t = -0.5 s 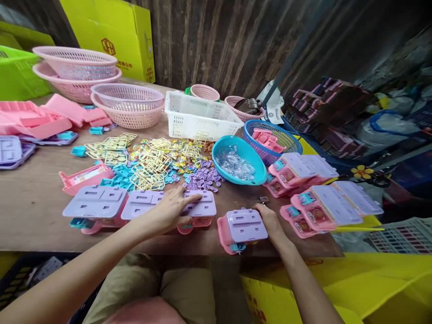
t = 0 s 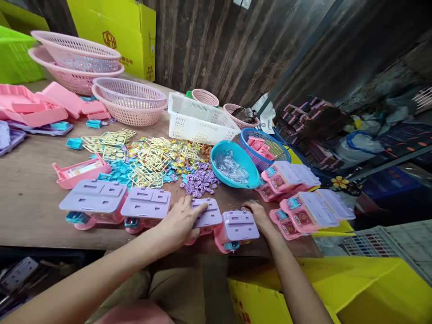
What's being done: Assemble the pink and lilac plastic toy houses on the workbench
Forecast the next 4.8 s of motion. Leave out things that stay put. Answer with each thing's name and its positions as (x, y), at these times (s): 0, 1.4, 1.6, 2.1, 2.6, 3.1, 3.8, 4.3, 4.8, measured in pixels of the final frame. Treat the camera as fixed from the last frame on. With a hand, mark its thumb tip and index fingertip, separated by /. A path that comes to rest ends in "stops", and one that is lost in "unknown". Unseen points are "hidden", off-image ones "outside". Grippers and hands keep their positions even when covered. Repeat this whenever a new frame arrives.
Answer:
pink and lilac toy house: (205, 217) (205, 214) (206, 213) (199, 225) (188, 224) (198, 209) stops
pink and lilac toy house: (238, 229) (235, 227) (235, 227) (235, 230) (235, 230) (237, 212) (227, 217) stops
small purple plastic disc: hidden hidden hidden hidden hidden hidden (142, 256) (138, 247) (134, 240)
left hand: (194, 227)/(207, 204) (203, 210)/(198, 197) (204, 211)/(198, 198) (195, 227)/(199, 207) (224, 248)/(242, 229) (234, 226)/(239, 210) (151, 238)/(157, 233) (136, 246)/(144, 233) (126, 227)/(132, 217)
right hand: (244, 208)/(241, 209) (206, 232)/(204, 241) (207, 233)/(202, 242) (244, 214)/(237, 212) (238, 217)/(230, 214) (257, 210)/(252, 202) (150, 246)/(148, 250) (134, 240)/(128, 242) (136, 238)/(135, 246)

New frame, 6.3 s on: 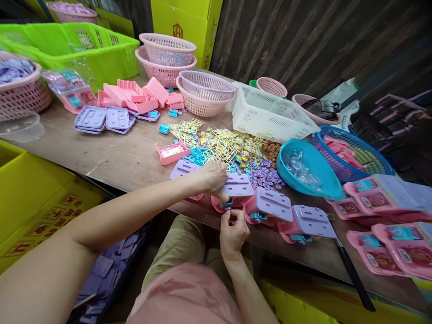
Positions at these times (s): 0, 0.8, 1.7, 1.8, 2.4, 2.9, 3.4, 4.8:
pink and lilac toy house: (185, 175) (185, 175) (185, 175) (185, 175) (191, 181) (193, 185) (194, 185) (190, 184)
small purple plastic disc: hidden hidden hidden hidden (207, 202) (194, 204) hidden hidden
left hand: (227, 198)/(218, 179) (231, 204)/(222, 179) (192, 204)/(195, 206) (190, 204)/(193, 205) (180, 187)/(190, 165) (191, 184)/(186, 169) (193, 185)/(188, 168) (189, 193)/(187, 173)
right hand: (230, 211)/(227, 216) (227, 211)/(226, 217) (192, 220)/(183, 219) (192, 221)/(185, 223) (208, 199)/(208, 205) (195, 201)/(195, 206) (199, 200)/(199, 205) (194, 206)/(189, 211)

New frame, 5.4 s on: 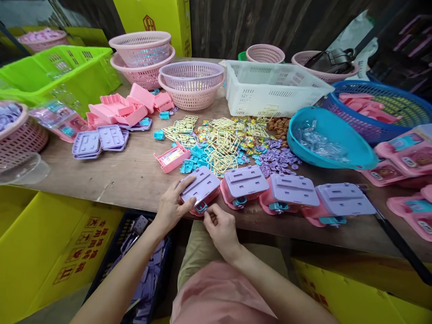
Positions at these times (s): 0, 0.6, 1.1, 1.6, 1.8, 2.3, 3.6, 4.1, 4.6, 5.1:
pink and lilac toy house: (200, 190) (200, 190) (202, 188) (195, 183) (195, 183) (195, 183) (193, 189) (189, 193) (198, 196) (197, 194)
pink and lilac toy house: (244, 185) (244, 185) (244, 185) (248, 183) (248, 183) (245, 183) (242, 185) (234, 191) stops
pink and lilac toy house: (340, 204) (340, 204) (340, 204) (340, 204) (340, 204) (340, 204) (333, 207) (319, 201) (319, 202) (327, 215)
left hand: (194, 195)/(195, 177) (193, 195)/(193, 177) (202, 192)/(202, 169) (231, 190)/(237, 176) (231, 192)/(239, 176) (230, 191)/(237, 176) (239, 191)/(240, 169) (236, 195)/(234, 173) (221, 181)/(217, 158) (202, 193)/(211, 171)
right hand: (207, 210)/(205, 220) (205, 211)/(204, 220) (236, 215)/(232, 217) (242, 205)/(236, 213) (241, 205)/(236, 211) (239, 203)/(238, 214) (349, 197)/(345, 181) (318, 189)/(313, 176) (319, 189)/(311, 176) (326, 224)/(324, 186)

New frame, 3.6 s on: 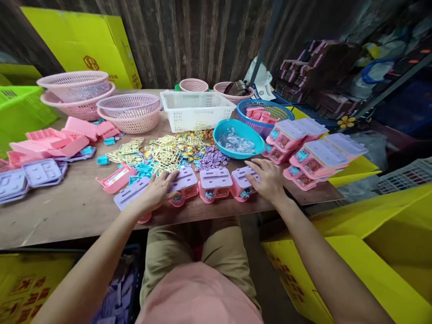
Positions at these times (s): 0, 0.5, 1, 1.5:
pink and lilac toy house: (134, 197) (129, 201) (137, 201) (143, 203)
pink and lilac toy house: (182, 184) (176, 191) stops
left hand: (178, 190)/(178, 172) (174, 193)/(173, 176) (155, 184)/(153, 167) (147, 200)/(156, 180)
right hand: (246, 173)/(244, 164) (233, 173)/(232, 165) (235, 173)/(232, 166) (243, 196)/(241, 171)

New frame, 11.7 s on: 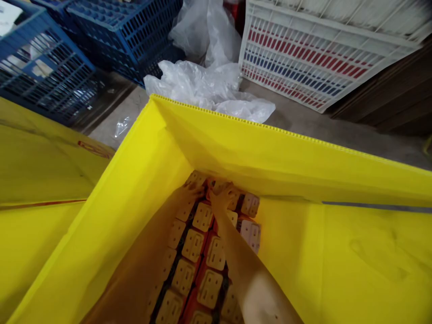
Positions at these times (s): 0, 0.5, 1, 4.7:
right hand: (214, 188)/(229, 183) (217, 211)/(220, 203) unknown

